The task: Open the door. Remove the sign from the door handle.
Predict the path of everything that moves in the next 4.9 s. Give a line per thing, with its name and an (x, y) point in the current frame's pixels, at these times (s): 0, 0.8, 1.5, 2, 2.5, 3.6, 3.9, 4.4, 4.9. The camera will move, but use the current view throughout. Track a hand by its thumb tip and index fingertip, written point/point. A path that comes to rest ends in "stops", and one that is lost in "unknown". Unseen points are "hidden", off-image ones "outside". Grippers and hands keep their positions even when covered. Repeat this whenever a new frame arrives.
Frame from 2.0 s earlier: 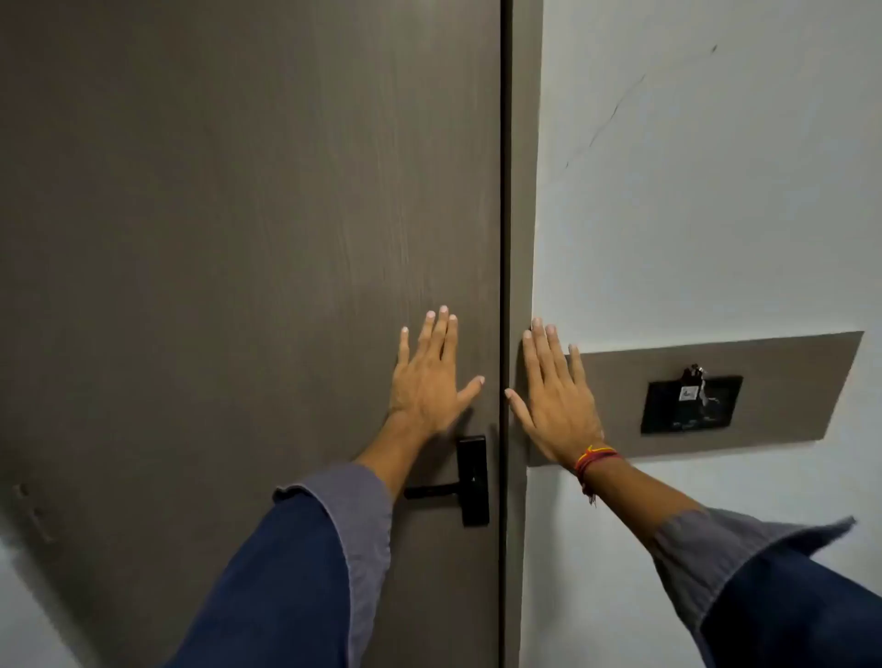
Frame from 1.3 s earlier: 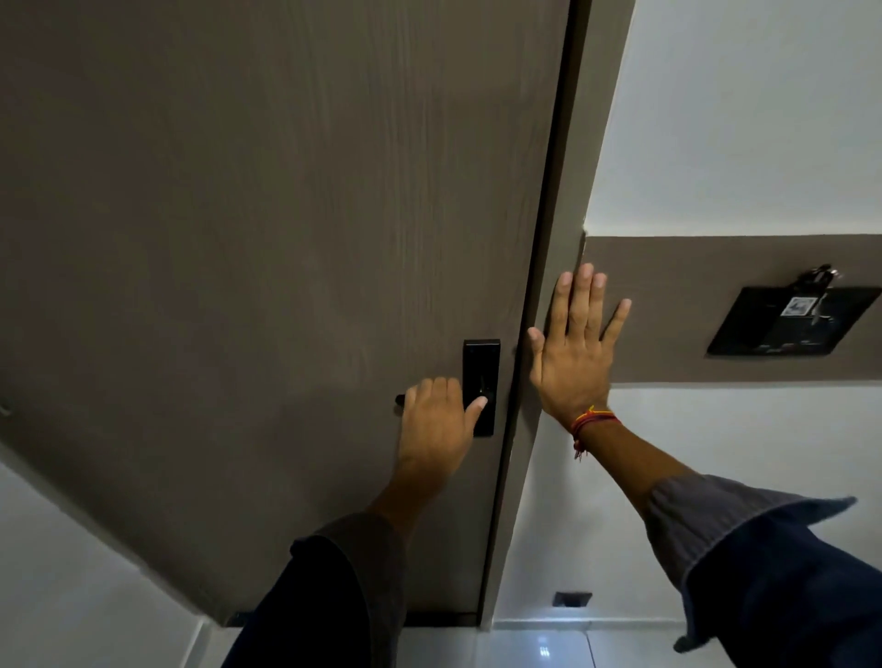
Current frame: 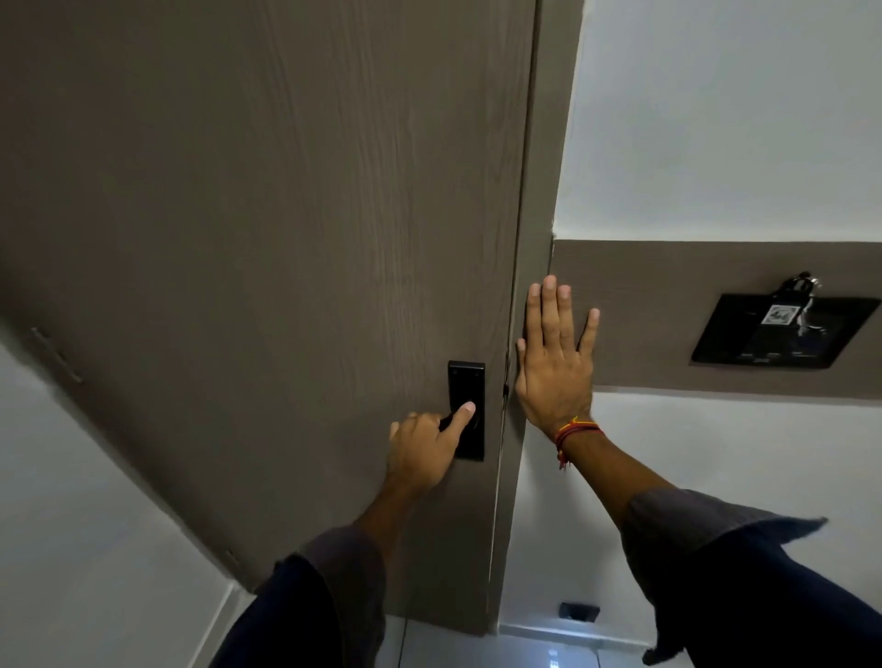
brown wooden door with black lever handle: (296, 262) (273, 269) (261, 331) (237, 392) (234, 451) (215, 470) (188, 431) stops
white do-not-disturb hanger sign: hidden (599, 656) (599, 656) (599, 656) (599, 656) (436, 585) (487, 600) (421, 608) (375, 534)
left hand: (468, 407)/(446, 451) (470, 451)/(425, 447) (436, 528)/(378, 492) (401, 596)/(342, 563) outside/(304, 665) outside (463, 622)/(461, 630) (429, 646)/(428, 644) (415, 620)/(387, 545)
right hand: (527, 334)/(546, 286) (532, 362)/(549, 304) (541, 374)/(563, 313) (558, 380)/(570, 315) (567, 393)/(571, 323) (385, 484)/(383, 493) (409, 462)/(414, 466) (350, 516)/(337, 564) (328, 455)/(324, 469)

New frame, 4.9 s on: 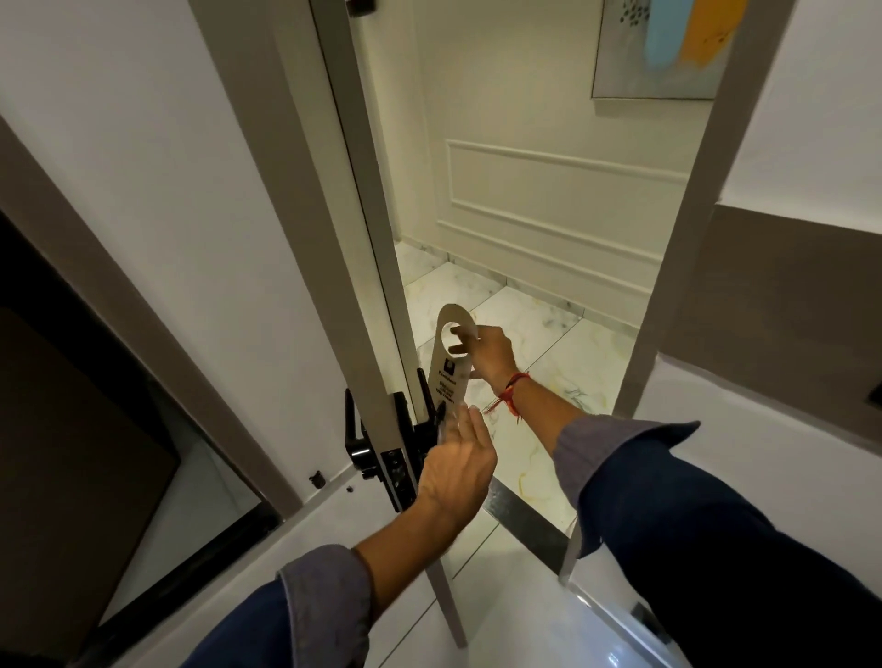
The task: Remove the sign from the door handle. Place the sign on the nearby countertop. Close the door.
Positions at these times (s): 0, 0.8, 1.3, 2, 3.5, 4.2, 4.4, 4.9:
brown wooden door with black lever handle: (331, 262) hidden hidden hidden (351, 294) (432, 206) (456, 180) (473, 168)
white do-not-disturb hanger sign: (449, 372) outside hidden hidden hidden hidden hidden hidden
left hand: (467, 460)/(469, 405) outside outside outside (380, 496)/(360, 434) (471, 386)/(506, 354) (515, 359)/(565, 319) (578, 316)/(616, 280)
right hand: (457, 331)/(454, 342) outside unknown

